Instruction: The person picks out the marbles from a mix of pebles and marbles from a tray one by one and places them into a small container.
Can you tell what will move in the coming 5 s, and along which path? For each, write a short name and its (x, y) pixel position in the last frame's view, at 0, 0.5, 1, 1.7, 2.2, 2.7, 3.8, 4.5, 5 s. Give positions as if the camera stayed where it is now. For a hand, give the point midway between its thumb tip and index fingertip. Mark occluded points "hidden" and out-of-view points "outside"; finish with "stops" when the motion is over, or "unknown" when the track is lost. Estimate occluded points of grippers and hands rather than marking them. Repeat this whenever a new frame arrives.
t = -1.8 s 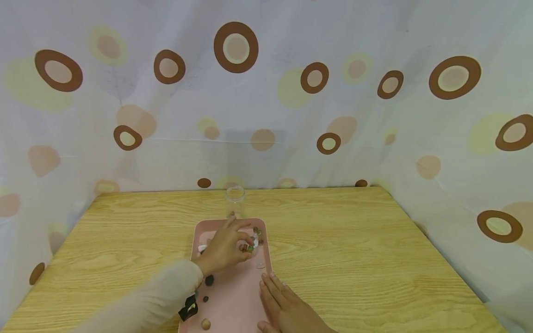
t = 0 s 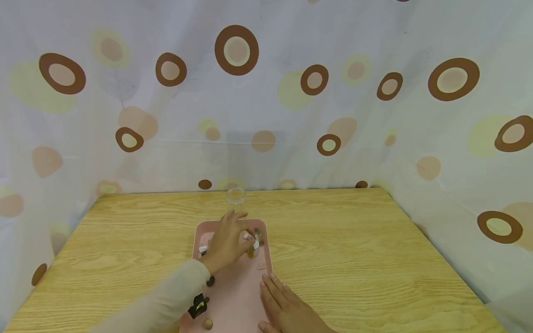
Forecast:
pale glass marble: (252, 239) (246, 193) (237, 191) (237, 191) hidden hidden hidden hidden hidden
left hand: (261, 236) (254, 193) (245, 190) (244, 191) (244, 192) (250, 194) (267, 238) (262, 243) (260, 245)

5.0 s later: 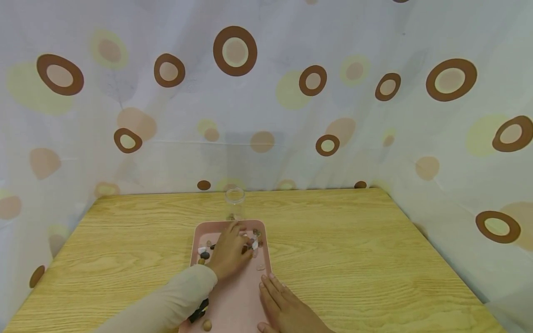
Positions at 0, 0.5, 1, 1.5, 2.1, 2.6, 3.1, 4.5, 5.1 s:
green glass marble: (251, 248) (251, 248) (256, 242) (252, 205) (234, 192) (235, 192) hidden hidden hidden
left hand: (259, 246) (258, 247) (263, 241) (259, 204) (242, 191) (243, 192) (242, 193) (253, 202) (262, 234)

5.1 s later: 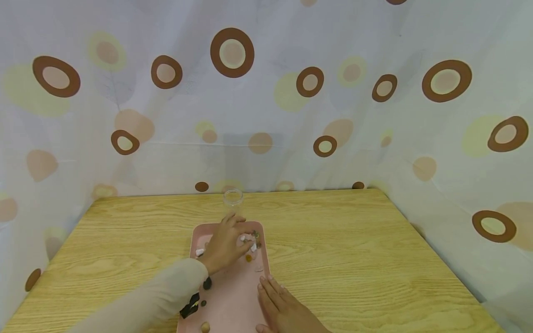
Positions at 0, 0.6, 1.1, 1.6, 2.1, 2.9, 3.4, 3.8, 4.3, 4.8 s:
gray-green glass marble: hidden hidden hidden (246, 242) (251, 235) (233, 190) (233, 192) (233, 193) hidden hidden
left hand: (260, 235) (258, 241) (254, 240) (253, 242) (259, 233) (241, 191) (241, 193) (241, 193) (242, 194) (250, 200)

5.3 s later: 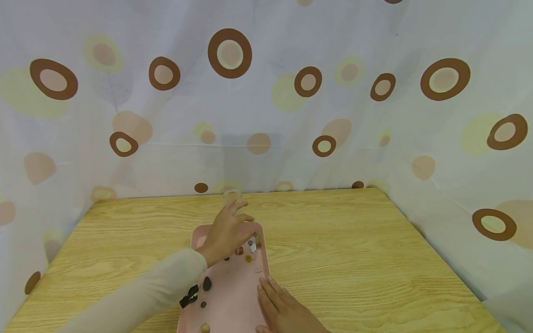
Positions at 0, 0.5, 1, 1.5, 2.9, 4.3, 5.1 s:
greenish translucent marble: hidden hidden hidden (254, 240) (263, 231) (233, 193) (234, 193)
left hand: (260, 224) (263, 239) (264, 243) (266, 244) (269, 228) (241, 194) (241, 194)

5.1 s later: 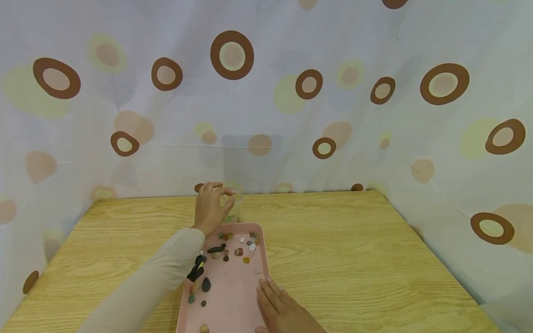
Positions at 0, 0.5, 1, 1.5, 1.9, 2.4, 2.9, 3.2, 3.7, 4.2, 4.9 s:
left hand: (241, 195) (241, 196) (243, 194) (268, 217) (265, 231) (266, 232) (262, 238) stops

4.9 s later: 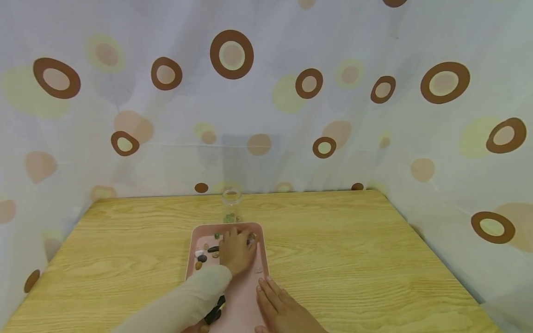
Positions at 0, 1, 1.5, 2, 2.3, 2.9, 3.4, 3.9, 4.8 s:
smoky glass marble: (252, 237) (253, 236) (253, 236) (249, 208) (234, 190) (235, 193) (235, 195) hidden hidden
left hand: (262, 234) (263, 238) (263, 235) (257, 207) (244, 191) (243, 194) (243, 195) (251, 207) (264, 236)

